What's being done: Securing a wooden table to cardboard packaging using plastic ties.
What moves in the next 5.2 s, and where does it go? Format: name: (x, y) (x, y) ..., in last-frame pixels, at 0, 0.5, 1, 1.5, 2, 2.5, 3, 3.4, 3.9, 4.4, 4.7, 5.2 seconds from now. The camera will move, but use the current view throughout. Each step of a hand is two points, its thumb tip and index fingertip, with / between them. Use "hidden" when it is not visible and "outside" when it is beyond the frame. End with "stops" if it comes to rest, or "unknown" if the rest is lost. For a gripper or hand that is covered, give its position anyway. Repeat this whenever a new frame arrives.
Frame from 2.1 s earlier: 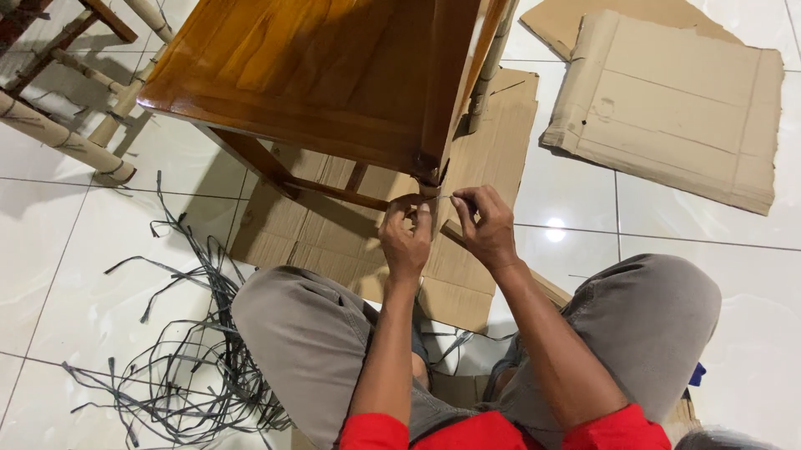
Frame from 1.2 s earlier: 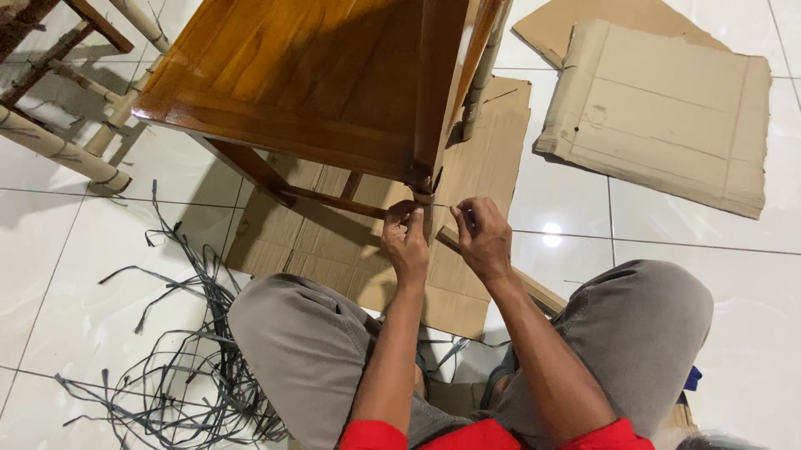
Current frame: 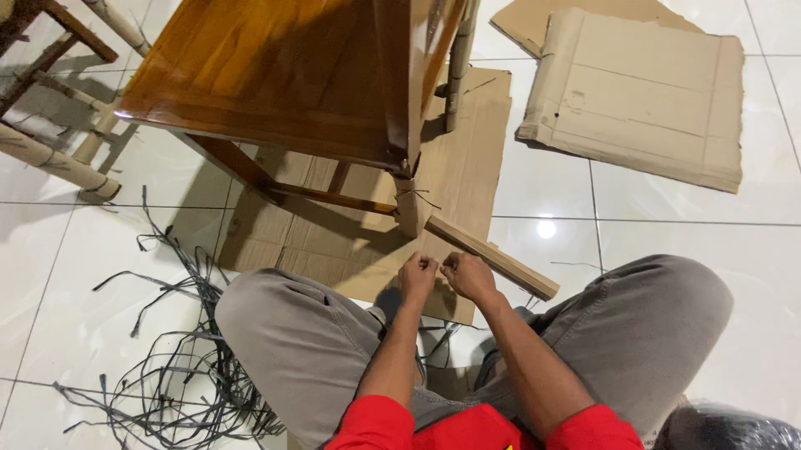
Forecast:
folded cardboard strip: (492, 257) (492, 257) (517, 258) (575, 254) (539, 251) (539, 251) (539, 251) hidden hidden hidden hidden hidden
left hand: (433, 262)/(430, 262) (461, 274)/(458, 274) (485, 279)/(483, 279) (498, 283)/(494, 282) (460, 277)/(459, 276) (395, 269)/(395, 267) (357, 289)/(363, 285) (336, 298)/(343, 292) (335, 305)/(342, 302) (329, 300)/(308, 298) (311, 305)/(302, 303) (303, 308)/(293, 303)
right hand: (447, 270)/(448, 267) (488, 285)/(492, 282) (514, 297)/(523, 292) (523, 305)/(541, 300) (463, 285)/(467, 290) (406, 276)/(406, 273) (374, 290)/(375, 289) (356, 295)/(359, 291) (354, 301)/(355, 299) (359, 301)/(360, 298) stops

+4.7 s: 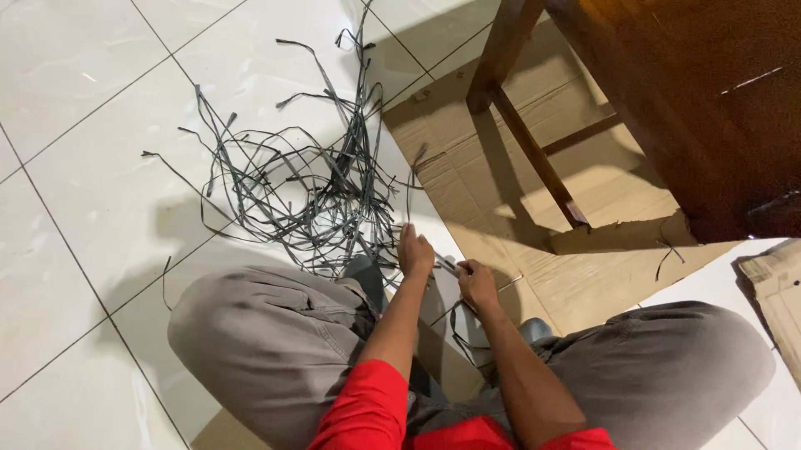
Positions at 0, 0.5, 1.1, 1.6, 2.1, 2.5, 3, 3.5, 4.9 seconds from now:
black plastic tie: (451, 265) (451, 271) (438, 279) (444, 281) (452, 276) (468, 263) (466, 264) stops
small bunch of black plastic ties: hidden hidden hidden (388, 202) (413, 189) (459, 210) (448, 185) stops
left hand: (421, 236)/(411, 226) (419, 234)/(416, 224) (375, 249)/(373, 242) (412, 227)/(396, 217) (447, 216)/(437, 195) (445, 263)/(444, 250) (416, 256)/(413, 253) (440, 242)/(436, 224) (396, 202)/(396, 201)
right hand: (460, 271)/(459, 267) (460, 270)/(460, 266) (443, 284)/(443, 279) (447, 287)/(446, 282) (453, 280)/(453, 274) (472, 263)/(472, 260) (468, 267)/(467, 264) stops

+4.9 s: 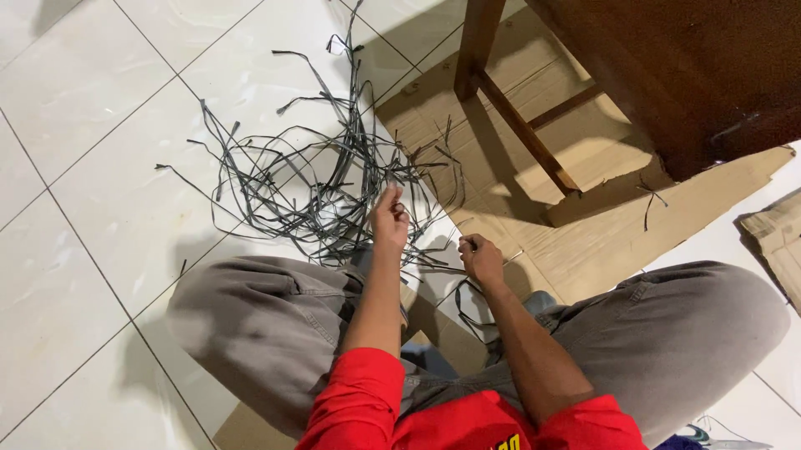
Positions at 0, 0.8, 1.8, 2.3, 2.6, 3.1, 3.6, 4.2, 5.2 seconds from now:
black plastic tie: (459, 243) (494, 242) (582, 208) (581, 202) (577, 204) (582, 201) (596, 220) (588, 241) (602, 212)
left hand: (391, 184)/(391, 185) (481, 256)/(487, 249) (581, 200)/(591, 177) (571, 192)/(579, 181) (566, 189)/(572, 182) (570, 194)/(588, 180) (572, 173)/(585, 160) (573, 182)/(589, 164) (563, 208)/(561, 211)
right hand: (462, 244)/(460, 242) (498, 212)/(497, 209) (579, 205)/(607, 193) (590, 195)/(610, 189) (591, 194)/(610, 188) (590, 196)/(609, 192) (661, 196)/(657, 189) (624, 192)/(617, 180) (605, 224)/(598, 225)

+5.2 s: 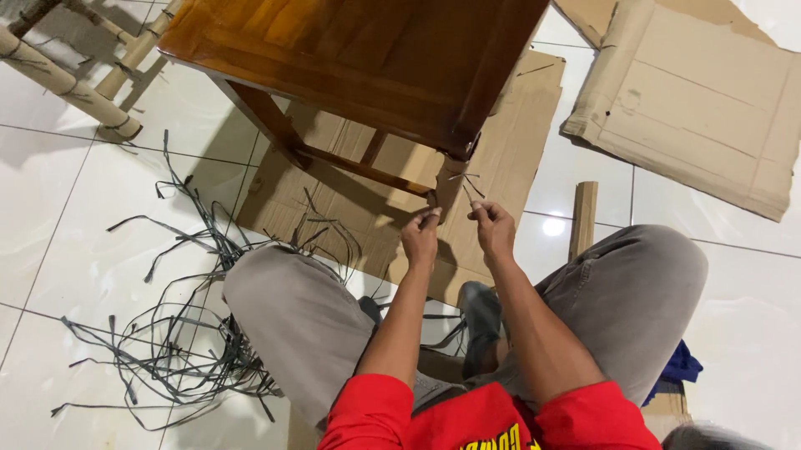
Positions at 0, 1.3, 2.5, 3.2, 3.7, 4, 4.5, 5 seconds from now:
black plastic tie: (467, 196) (450, 229) (457, 222) (449, 218) (446, 217) (445, 211) (449, 209) (454, 213)
left hand: (436, 213)/(437, 214) (451, 228)/(448, 224) (456, 223)/(455, 219) (452, 221)/(451, 224) (445, 222)/(447, 220) (443, 214)/(443, 215) (441, 207)/(445, 208) (447, 224)/(454, 213)
right hand: (475, 205)/(472, 208) (451, 218)/(454, 216) (467, 235)/(468, 233) (459, 223)/(460, 221) (456, 220)/(453, 214) (453, 219)/(453, 214) (458, 213)/(459, 214) (458, 219)/(458, 221)

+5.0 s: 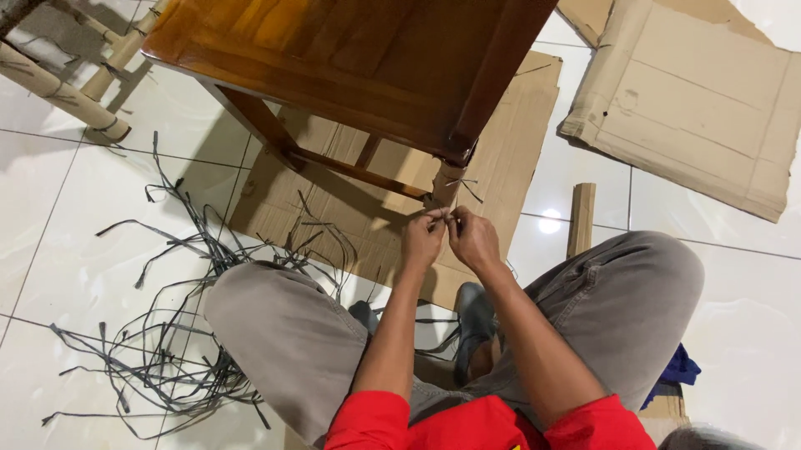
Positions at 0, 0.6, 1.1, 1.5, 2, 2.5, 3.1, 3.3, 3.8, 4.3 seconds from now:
left hand: (440, 225)/(448, 213) (430, 209)/(423, 221) (429, 209)/(428, 209) (428, 207)/(428, 210) (428, 205)/(424, 208) (430, 208)/(427, 213) (441, 211)/(445, 207) (444, 213)/(444, 207) (451, 207)/(448, 214) (447, 209)/(445, 206)
right hand: (452, 220)/(452, 221) (472, 184)/(473, 187) (464, 179)/(469, 179) (467, 177)/(471, 179) (471, 183)/(467, 191) (464, 200)/(466, 201) (449, 209)/(448, 207) (449, 210)/(448, 209) (471, 201)/(464, 199) (466, 202)/(470, 210)

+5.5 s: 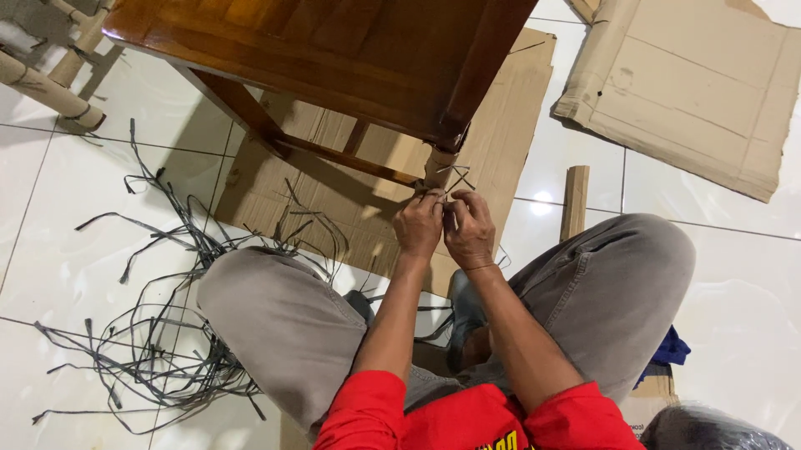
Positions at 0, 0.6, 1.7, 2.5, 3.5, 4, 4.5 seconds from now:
right hand: (449, 205)/(447, 211) (449, 201)/(448, 202) (451, 196)/(448, 191) (449, 195)/(451, 191) (452, 201)/(447, 196) (453, 201)/(446, 195) (456, 199)/(455, 191)

